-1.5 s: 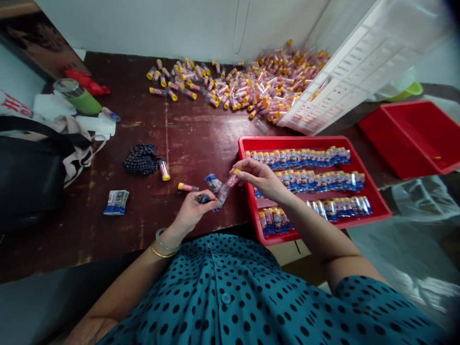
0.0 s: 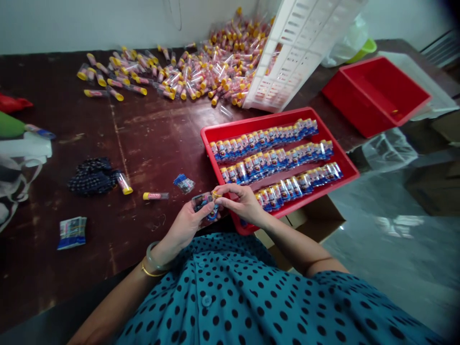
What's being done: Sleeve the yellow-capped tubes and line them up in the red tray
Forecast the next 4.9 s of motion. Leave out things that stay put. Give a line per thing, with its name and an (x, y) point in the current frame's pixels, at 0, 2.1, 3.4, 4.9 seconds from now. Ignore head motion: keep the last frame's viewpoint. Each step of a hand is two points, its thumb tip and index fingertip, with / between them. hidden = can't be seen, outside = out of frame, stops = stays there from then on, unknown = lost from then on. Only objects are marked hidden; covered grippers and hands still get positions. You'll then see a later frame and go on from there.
stack of blue printed sleeves: (201, 202) (130, 216) (157, 217) (167, 219)
yellow-capped tube: hidden (158, 109) (172, 204) (180, 207)
blue printed sleeve: hidden hidden (168, 219) (183, 217)
left hand: (216, 203)/(218, 199) (132, 208)/(148, 207) (167, 212)/(172, 210) (184, 222)/(183, 218)
right hand: (218, 202)/(217, 199) (164, 117)/(160, 109) (174, 212)/(175, 210) (187, 199)/(185, 192)

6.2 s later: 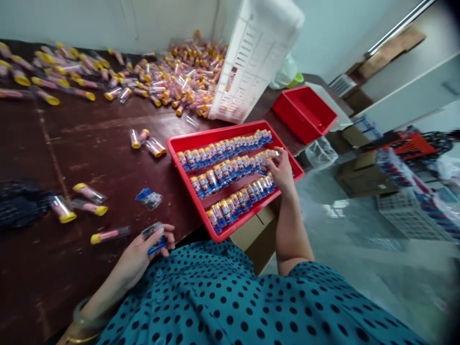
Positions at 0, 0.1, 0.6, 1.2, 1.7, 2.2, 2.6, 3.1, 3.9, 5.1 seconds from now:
stack of blue printed sleeves: (154, 238) (155, 240) (136, 248) (74, 261) (105, 242) (117, 241) (118, 241) (120, 242) (149, 237) (152, 251)
yellow-capped tube: (158, 146) (158, 146) (158, 146) (151, 162) (145, 213) (168, 195) (163, 198) (162, 206) (169, 229) hidden
blue printed sleeve: hidden hidden hidden hidden (128, 237) (142, 227) (145, 227) (149, 228) (162, 242) hidden
left hand: (167, 229)/(172, 228) (167, 231)/(171, 232) (148, 235)/(156, 236) (86, 245)/(96, 238) (125, 234)/(127, 231) (142, 235)/(136, 239) (146, 238)/(140, 241) (148, 240)/(143, 241) (165, 231)/(168, 223) (165, 244)/(172, 240)
right hand: (263, 163)/(269, 150) (274, 167)/(279, 157) (193, 165)/(189, 160) (141, 164)/(143, 161) (130, 231)/(132, 230) (162, 189)/(160, 184) (157, 191)/(156, 187) (152, 203)/(151, 197) (167, 232)/(166, 228) (199, 157)/(194, 151)

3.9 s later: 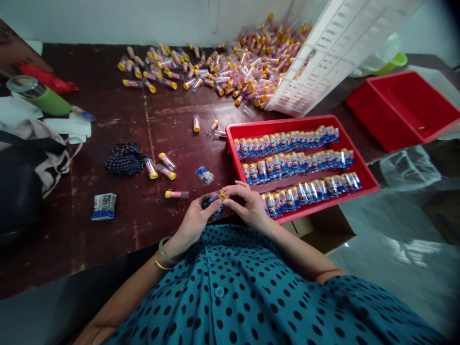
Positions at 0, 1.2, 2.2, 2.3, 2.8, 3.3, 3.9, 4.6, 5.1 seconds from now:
stack of blue printed sleeves: (209, 201) (207, 214) (175, 196) (178, 199) (182, 201) (185, 204) (194, 204) (200, 201) (209, 205)
yellow-capped tube: (196, 124) (196, 124) (201, 180) (203, 182) (216, 175) (220, 162) (217, 189) (215, 202) (358, 170)
blue printed sleeve: hidden hidden (190, 197) (191, 198) (198, 200) (202, 203) (209, 206) (210, 210) (359, 173)
left hand: (222, 200)/(223, 195) (219, 212)/(221, 211) (189, 194)/(189, 191) (194, 197)/(193, 198) (199, 206)/(191, 206) (203, 208)/(196, 210) (210, 208)/(209, 206) (215, 200)/(218, 194) (221, 208)/(221, 204)
right hand: (224, 201)/(223, 198) (259, 142)/(254, 136) (190, 190)/(191, 190) (194, 189)/(193, 191) (216, 165)/(211, 166) (219, 165)/(217, 165) (214, 187)/(213, 182) (216, 205)/(215, 197) (358, 159)/(364, 152)

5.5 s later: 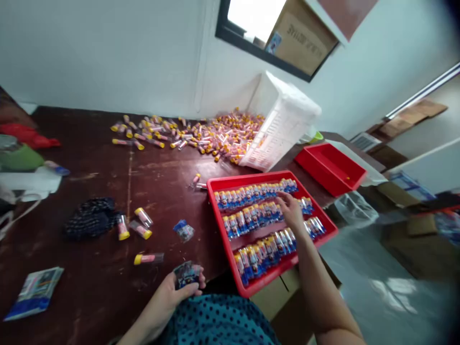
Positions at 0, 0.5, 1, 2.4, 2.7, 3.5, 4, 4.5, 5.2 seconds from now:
stack of blue printed sleeves: (187, 275) (139, 272) (162, 264) (182, 269) (185, 269) (187, 272) (181, 270) (125, 280) (161, 275)
yellow-capped tube: (201, 186) (190, 193) (183, 244) (198, 265) (199, 267) (323, 216) hidden hidden hidden
yellow-capped tube: (195, 180) (195, 180) (195, 180) (195, 180) (195, 180) (195, 180) (195, 180) (186, 191) (194, 244)
blue printed sleeve: hidden hidden (177, 261) (192, 279) (196, 280) (324, 219) hidden hidden hidden
left hand: (200, 275)/(201, 269) (153, 264)/(156, 262) (176, 260)/(177, 259) (198, 265)/(199, 257) (201, 267)/(202, 258) (201, 265)/(202, 262) (198, 267)/(198, 264) (142, 274)/(148, 266) (179, 269)/(177, 273)
right hand: (277, 199)/(275, 194) (186, 198)/(185, 195) (182, 256)/(180, 255) (199, 273)/(198, 258) (202, 269)/(200, 265) (319, 210)/(320, 205) (240, 183)/(236, 179) (182, 200)/(184, 197) (180, 259)/(185, 260)

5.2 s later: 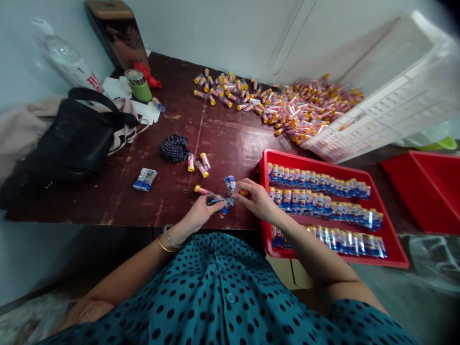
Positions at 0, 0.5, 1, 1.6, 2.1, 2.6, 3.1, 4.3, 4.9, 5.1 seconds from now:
stack of blue printed sleeves: (215, 200) (212, 200) (224, 204) (234, 207) (234, 206) (240, 205) (230, 211) (199, 195) (202, 192) (202, 186)
yellow-capped tube: (240, 194) (248, 186) (243, 194) (241, 212) (243, 214) (250, 212) (378, 237) hidden hidden hidden
blue printed sleeve: (228, 204) (232, 199) (235, 209) (237, 218) (243, 220) (252, 216) (379, 240) hidden hidden hidden
left hand: (230, 202)/(225, 205) (230, 207)/(223, 208) (240, 208)/(239, 206) (246, 215)/(247, 212) (248, 214)/(250, 210) (251, 209)/(251, 204) (243, 213)/(241, 211) (211, 193)/(209, 196) (210, 189)/(209, 194) unknown
right hand: (233, 196)/(235, 199) (256, 181)/(252, 177) (247, 191)/(250, 191) (251, 209)/(249, 208) (246, 215)/(248, 208) (265, 206)/(264, 200) (386, 231)/(395, 226) (275, 132)/(277, 133) (261, 118)/(262, 119) (269, 120)/(272, 119)

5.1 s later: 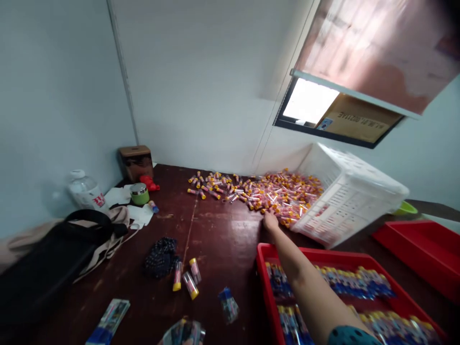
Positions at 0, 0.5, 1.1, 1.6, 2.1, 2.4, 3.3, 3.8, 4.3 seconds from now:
stack of blue printed sleeves: (195, 333) (197, 305) outside (209, 335) outside outside outside outside outside
yellow-capped tube: hidden (223, 276) (243, 303) (251, 300) (238, 324) (248, 316) (261, 318) (255, 337) outside
blue printed sleeve: hidden hidden outside (228, 332) (231, 344) outside outside outside outside
right hand: (259, 211)/(261, 209) (224, 286)/(225, 283) (248, 304)/(245, 293) (253, 311)/(248, 310) (239, 339)/(238, 340) (248, 335)/(243, 329) (273, 308)/(264, 298) (262, 332)/(260, 329) outside

